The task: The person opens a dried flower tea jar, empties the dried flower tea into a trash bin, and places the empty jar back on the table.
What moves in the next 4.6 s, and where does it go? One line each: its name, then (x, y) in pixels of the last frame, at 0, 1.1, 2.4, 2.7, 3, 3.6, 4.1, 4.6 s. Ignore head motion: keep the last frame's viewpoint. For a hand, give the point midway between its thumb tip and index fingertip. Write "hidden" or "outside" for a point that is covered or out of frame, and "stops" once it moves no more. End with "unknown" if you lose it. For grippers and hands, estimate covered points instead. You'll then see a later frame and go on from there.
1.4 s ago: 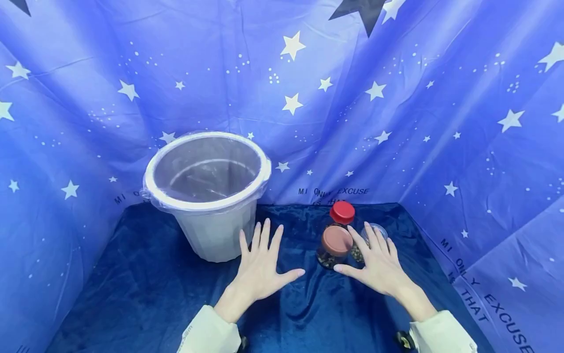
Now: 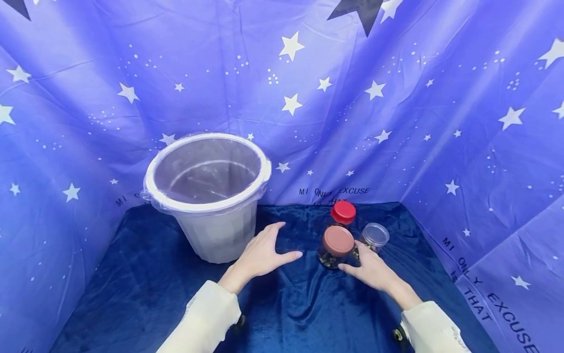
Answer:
clear plastic jar of dried flower tea: (334, 253) (331, 250) (330, 249) (334, 249) (334, 247) (327, 242) (315, 240) (310, 244)
pinkish-brown jar lid: (338, 239) (334, 235) (333, 234) (336, 233) (330, 234) (318, 231) (303, 231) (296, 235)
left hand: (299, 237) (300, 253) (297, 230) (300, 231) (300, 235) unknown
right hand: (355, 254) (345, 246) (342, 249) (346, 249) (344, 248) (337, 244) (324, 243) (316, 246)

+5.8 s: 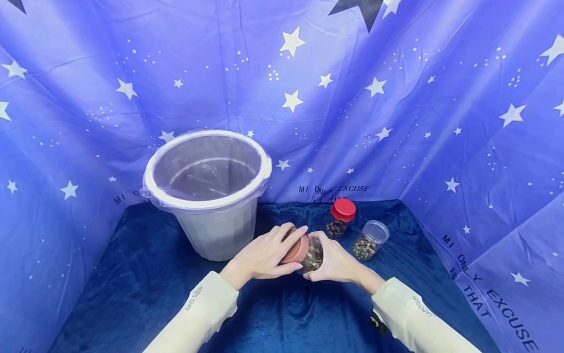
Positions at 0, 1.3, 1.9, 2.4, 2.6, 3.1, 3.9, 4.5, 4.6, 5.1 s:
left hand: (311, 249) (309, 235) (307, 232) (303, 230) (302, 232) (301, 234) (311, 250) (305, 259) (306, 261) (310, 259)

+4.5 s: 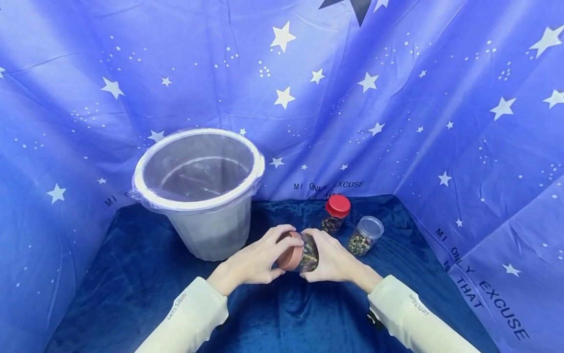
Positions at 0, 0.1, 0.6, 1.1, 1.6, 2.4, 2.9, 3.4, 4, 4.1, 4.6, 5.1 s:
left hand: (300, 258) (301, 259) (304, 257) (304, 249) (302, 245) (305, 237) (307, 250) (303, 257) (296, 257) (297, 255) (304, 260) (304, 255)

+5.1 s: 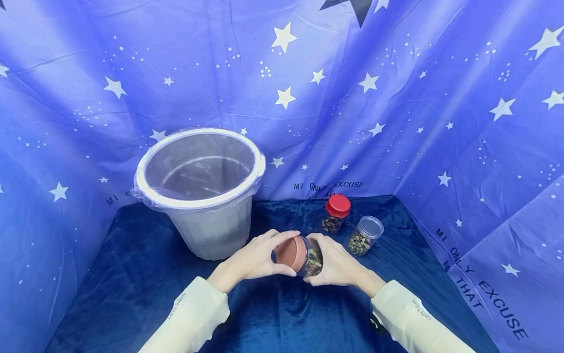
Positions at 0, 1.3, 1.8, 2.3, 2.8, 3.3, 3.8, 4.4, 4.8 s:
clear plastic jar of dried flower tea: (311, 257) (311, 254) (313, 247) (318, 246) (325, 247) (323, 248) (321, 250) stops
pinkish-brown jar lid: (291, 253) (292, 249) (283, 238) (283, 232) (280, 227) (277, 234) (275, 242) (274, 247) (274, 247)
left hand: (304, 254) (304, 241) (296, 230) (293, 222) (291, 222) (288, 233) (287, 245) (284, 254) (286, 253)
right hand: (313, 259) (314, 256) (322, 250) (329, 250) (335, 250) (333, 251) (331, 252) (328, 254) (327, 254)

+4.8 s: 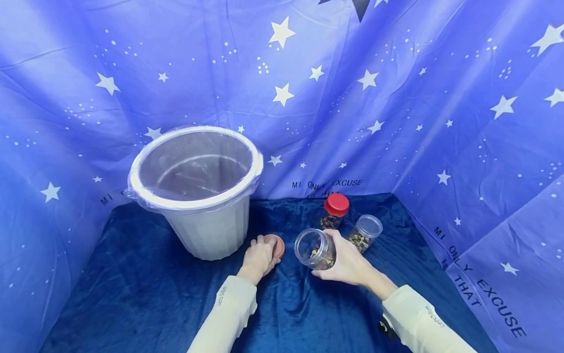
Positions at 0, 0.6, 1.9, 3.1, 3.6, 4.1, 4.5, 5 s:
clear plastic jar of dried flower tea: (316, 250) (315, 248) (316, 242) (318, 223) (318, 216) (316, 209) (314, 201) (312, 198)
left hand: (284, 253) (284, 254) (282, 240) (287, 219) (277, 204) (245, 174) (209, 157) (160, 147)
right hand: (325, 253) (323, 250) (325, 245) (327, 225) (326, 219) (325, 213) (323, 204) (321, 201)

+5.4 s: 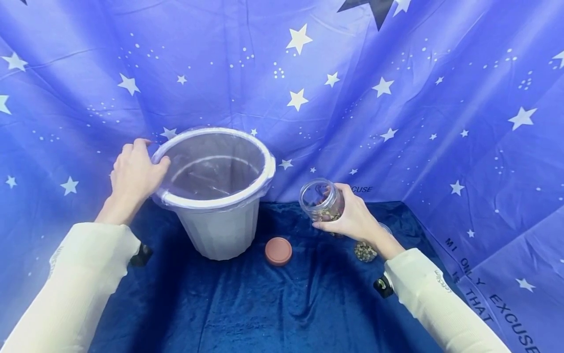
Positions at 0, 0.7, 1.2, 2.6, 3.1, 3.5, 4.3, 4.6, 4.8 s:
clear plastic jar of dried flower tea: (323, 202) (320, 202) (324, 200) (323, 202) (324, 204) (324, 189) (308, 156) (300, 144) (291, 140)
left hand: (163, 148) (158, 166) (155, 165) (155, 160) (158, 172) (154, 168) stops
right hand: (331, 205) (329, 205) (332, 202) (332, 206) (332, 206) (331, 192) (316, 159) (311, 147) (303, 144)

